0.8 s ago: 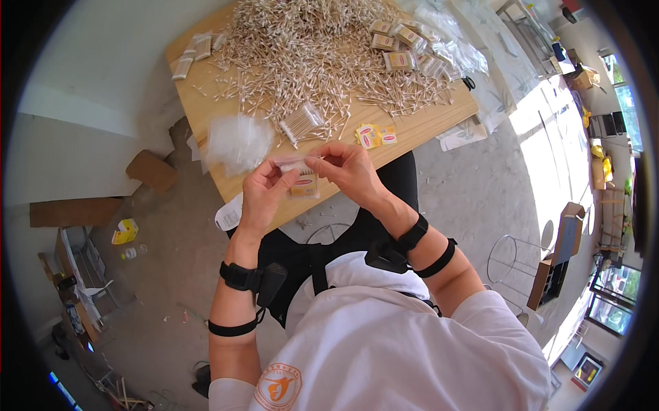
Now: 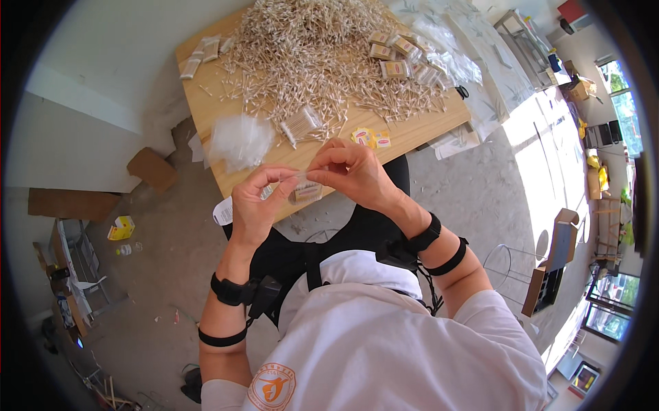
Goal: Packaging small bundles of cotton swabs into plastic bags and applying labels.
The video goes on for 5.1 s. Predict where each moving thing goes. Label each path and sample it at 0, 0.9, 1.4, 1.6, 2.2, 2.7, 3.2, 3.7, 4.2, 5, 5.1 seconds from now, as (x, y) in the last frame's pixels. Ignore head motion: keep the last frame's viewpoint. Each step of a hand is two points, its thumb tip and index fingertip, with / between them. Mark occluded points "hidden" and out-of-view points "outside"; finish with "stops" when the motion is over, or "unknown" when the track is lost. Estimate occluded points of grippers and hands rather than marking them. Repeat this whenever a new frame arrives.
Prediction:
labeled bag of cotton swabs: (306, 188) (298, 181) (294, 178) (355, 83) (361, 52) stops
clear bag of cotton swabs: (199, 49) (199, 49) (199, 49) (199, 49) (199, 49) (199, 49) (199, 49) (213, 76) (181, 85) (210, 111) (215, 106)
clear bag of cotton swabs: (189, 68) (189, 68) (189, 68) (189, 68) (189, 68) (189, 68) (189, 68) (189, 68) (189, 68) (229, 103) (229, 97)
clear bag of cotton swabs: (210, 48) (210, 48) (210, 48) (210, 48) (210, 48) (210, 48) (210, 48) (210, 48) (210, 48) (246, 103) (242, 103)
clear bag of cotton swabs: (226, 44) (226, 44) (226, 44) (226, 44) (226, 44) (227, 54) (229, 63) (238, 90) (227, 104) (241, 78) (238, 78)
left hand: (294, 183)/(296, 177) (289, 172)/(288, 170) (281, 174)/(280, 162) (264, 158)/(258, 140) (181, 126)/(175, 116) (214, 71)/(199, 53) (212, 75)/(202, 59) (215, 73)/(205, 56) (184, 81)/(180, 72) (204, 99)/(208, 97) (212, 95)/(218, 93)
right hand: (313, 178)/(314, 173) (304, 175)/(304, 172) (298, 168)/(300, 164) (372, 75)/(374, 77) (232, 58)/(234, 41) (225, 66)/(218, 38) (235, 64)/(224, 47) (247, 94)/(238, 81) (241, 97)/(228, 90) (230, 89)/(237, 92) (226, 90)/(236, 92)

